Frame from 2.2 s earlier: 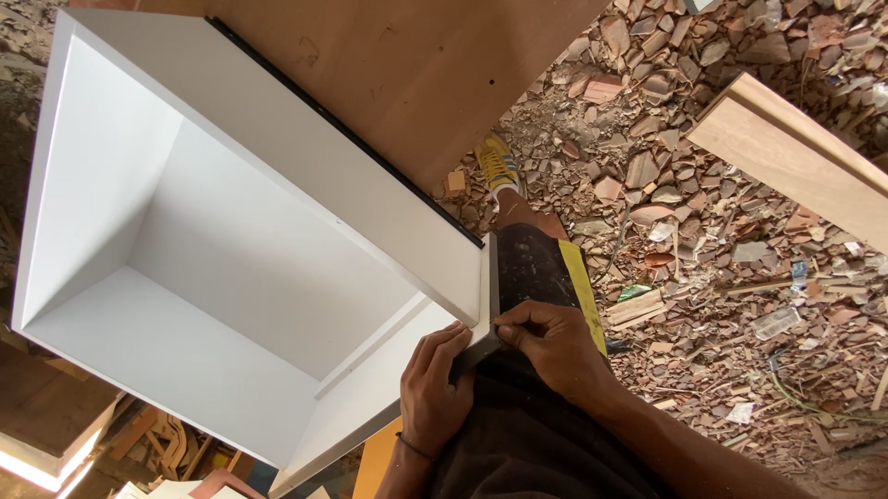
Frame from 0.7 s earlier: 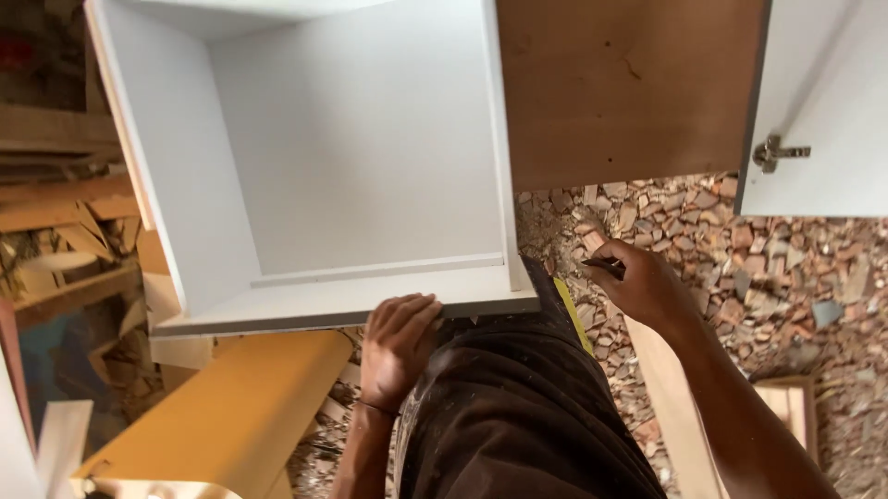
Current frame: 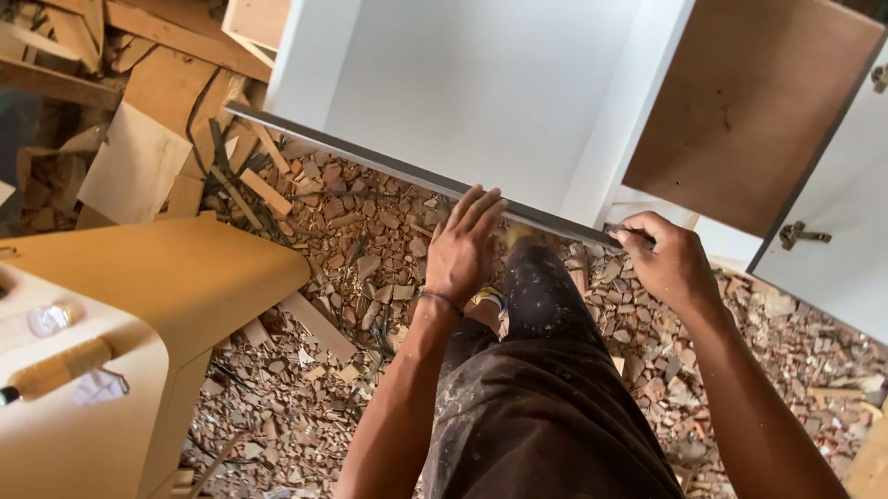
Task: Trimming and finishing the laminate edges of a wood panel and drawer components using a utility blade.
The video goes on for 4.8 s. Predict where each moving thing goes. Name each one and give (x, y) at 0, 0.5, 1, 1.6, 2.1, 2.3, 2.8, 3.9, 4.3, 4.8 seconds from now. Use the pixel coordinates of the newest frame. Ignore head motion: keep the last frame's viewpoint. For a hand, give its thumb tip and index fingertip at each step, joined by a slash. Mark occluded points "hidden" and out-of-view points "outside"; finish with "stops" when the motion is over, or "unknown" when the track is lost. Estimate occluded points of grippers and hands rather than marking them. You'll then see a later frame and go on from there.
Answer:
white drawer with plywood bottom: (465, 90) (453, 136) stops
small dark utility blade: (624, 231) (617, 224) (516, 231) (488, 257) (447, 271) (450, 270) (455, 268) (513, 282) (518, 284) (523, 282)
left hand: (491, 231)/(501, 201) (488, 241)/(498, 210) (496, 269)/(483, 260) (442, 338)/(408, 342) (448, 292)/(444, 291) (446, 287)/(447, 288) (453, 283)/(452, 283) (509, 299)/(511, 300) (515, 301)/(516, 302) (521, 298)/(518, 299)
right hand: (619, 233)/(622, 229) (611, 222)/(607, 217) (514, 234)/(501, 236) (486, 266)/(474, 269) (446, 263)/(444, 270) (447, 253)/(445, 267) (451, 252)/(449, 266) (519, 260)/(511, 278) (523, 260)/(516, 278) (527, 259)/(517, 278)

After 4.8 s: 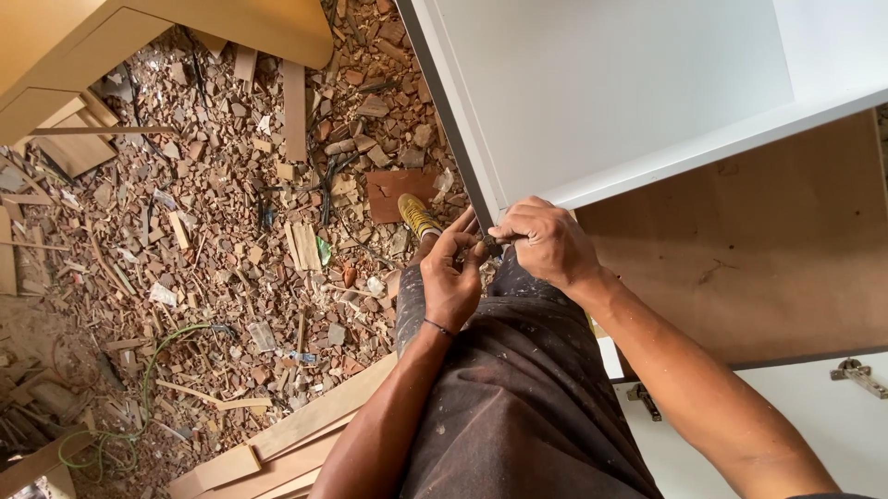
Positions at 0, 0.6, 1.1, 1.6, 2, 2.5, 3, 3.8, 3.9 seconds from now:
small dark utility blade: (499, 240) (504, 248) (517, 258) (518, 260) (518, 263) (483, 300) (493, 237) (503, 211) (503, 205)
left hand: (482, 246)/(479, 245) (482, 246)/(479, 248) (486, 261)/(487, 255) (494, 265)/(492, 253) (498, 265)/(492, 256) (463, 304)/(461, 300) (267, 308)/(261, 303) (430, 218)/(430, 199) (474, 221)/(466, 187)
right hand: (525, 230)/(500, 232) (506, 239)/(505, 241) (511, 250)/(515, 249) (505, 251)/(506, 246) (507, 256)/(504, 249) (491, 305)/(480, 287) (497, 238)/(499, 233) (520, 213)/(513, 213) (518, 206)/(513, 204)

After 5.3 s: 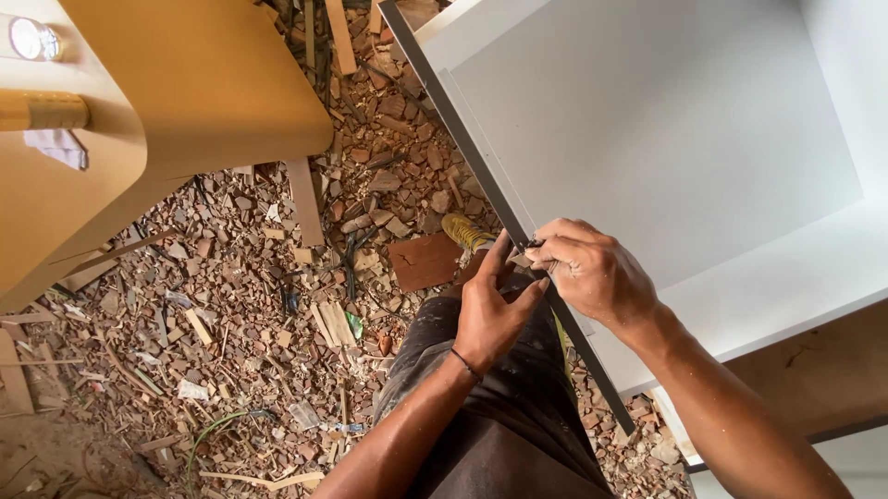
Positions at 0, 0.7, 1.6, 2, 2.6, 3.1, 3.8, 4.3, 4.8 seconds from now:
small dark utility blade: (524, 258) (520, 198) (501, 147) (485, 127) (457, 105) (445, 101) (441, 97) stops
left hand: (544, 282)/(505, 223) (558, 248)/(516, 191) (554, 208)/(507, 156) (545, 204)/(493, 159) (523, 193)/(477, 150) (496, 163)/(451, 131) (467, 133)/(431, 97) (465, 128)/(432, 98) (464, 127)/(438, 99)
right hand: (553, 253)/(543, 259) (553, 187)/(537, 194) (540, 137)/(520, 140) (510, 117)/(501, 114) (477, 97)/(473, 97) (460, 96)/(460, 94) (452, 104)/(462, 107) (456, 105)/(457, 105) (460, 101)/(455, 100)

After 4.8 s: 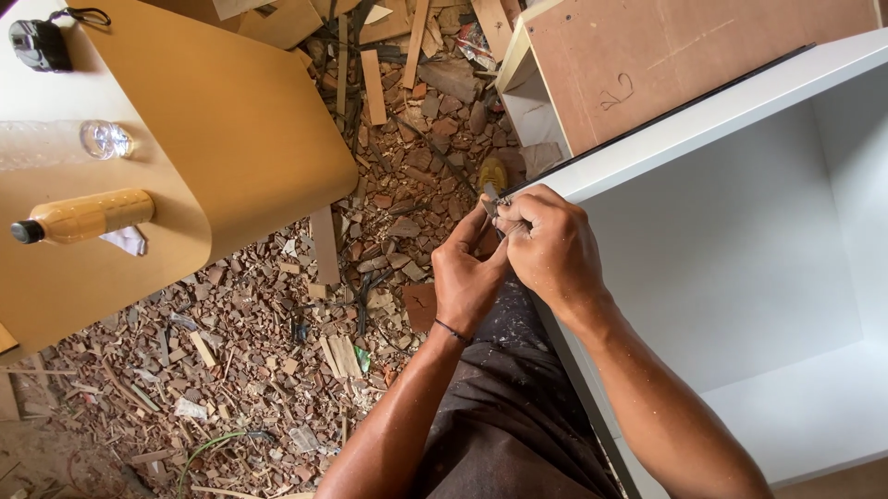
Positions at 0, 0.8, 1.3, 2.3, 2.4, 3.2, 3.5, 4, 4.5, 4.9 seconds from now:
white drawer with plywood bottom: (735, 277) (735, 277) (735, 277) (735, 277) (735, 277) (735, 277) (735, 277) (735, 277) (660, 273) (709, 326)
small dark utility blade: (494, 204) (468, 165) (489, 162) (570, 173) (580, 179) (579, 437) (549, 486) hidden hidden hidden
left hand: (513, 233)/(489, 196) (481, 178)/(473, 146) (477, 173)/(475, 169) (488, 200)/(494, 172) (533, 235)/(544, 194) (561, 240)/(577, 216) (560, 267)/(567, 250) (627, 484)/(643, 420) (618, 451)/(648, 414) (651, 493)/(672, 467)
right hand: (514, 216)/(510, 216) (481, 161)/(466, 150) (491, 162)/(485, 129) (557, 178)/(559, 177) (571, 182)/(568, 181) (571, 419)/(566, 429) (551, 471)/(543, 465) (517, 403)/(514, 390) (517, 376)/(512, 367) (545, 425)/(537, 409)

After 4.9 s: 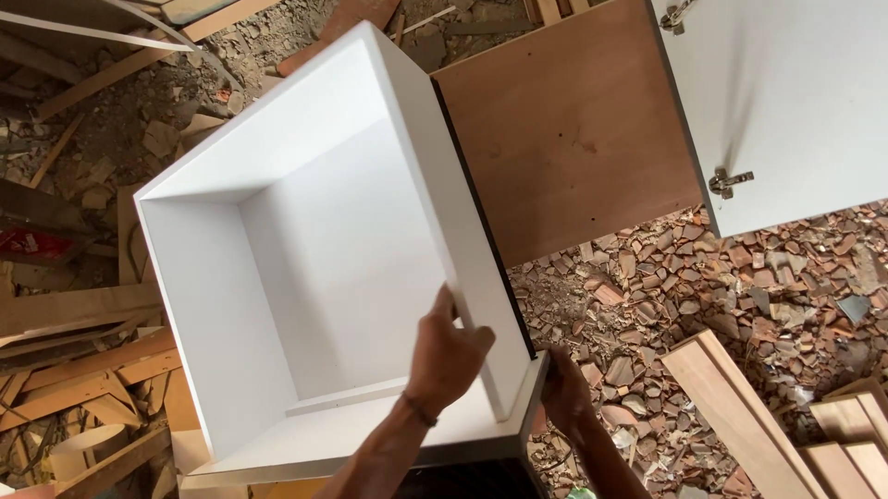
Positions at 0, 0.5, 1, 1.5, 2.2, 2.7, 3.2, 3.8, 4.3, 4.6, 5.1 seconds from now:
white drawer with plywood bottom: (340, 270) (364, 262) (394, 269) (433, 259) (397, 258) (368, 273) (379, 260) (390, 237) (383, 227) (380, 230) (366, 241)
small dark utility blade: hidden hidden hidden hidden hidden (556, 265) (558, 243) (553, 231) (560, 231) (668, 263) (630, 327)
left hand: (484, 331)/(469, 292) (377, 373)/(375, 318) (312, 429)/(323, 333) (337, 402)/(350, 328) (256, 389)/(251, 325) (210, 331)/(247, 336) (243, 320)/(273, 322) (255, 298)/(280, 299) (242, 284)/(258, 282) (203, 254)/(172, 236) (515, 410)/(525, 363)
right hand: (557, 345)/(539, 353) (506, 414)/(513, 403) (548, 494)/(567, 476) outside/(593, 480) (540, 412)/(532, 409) (537, 270)/(544, 272) (536, 248)/(546, 254) (527, 236)/(547, 236) (531, 237)/(552, 235) (638, 251)/(658, 243) (616, 325)/(615, 322)

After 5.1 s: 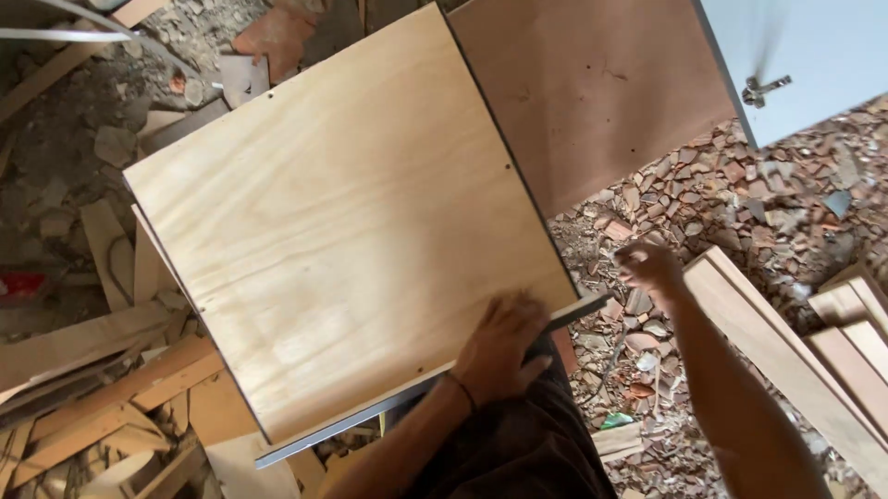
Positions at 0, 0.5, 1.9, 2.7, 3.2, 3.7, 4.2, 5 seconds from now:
white drawer with plywood bottom: (354, 229) (349, 220) (351, 225) (348, 231) (348, 233) (347, 241) (350, 247) (351, 249)
small dark utility blade: (631, 258) (542, 248) (535, 250) (536, 246) (537, 247) (544, 254) (554, 254) (539, 244)
left hand: (544, 361)/(544, 313) (576, 325)/(579, 303) (582, 316)/(586, 295) (583, 312)/(584, 292) (580, 311)/(582, 294) (576, 308)/(578, 292) stops
right hand: (618, 259)/(616, 257) (542, 257)/(541, 252) (533, 258)/(535, 257) (537, 254)/(538, 250) (537, 252)/(539, 251) (542, 256)/(541, 254) (553, 259)/(554, 260) (541, 250)/(537, 250)

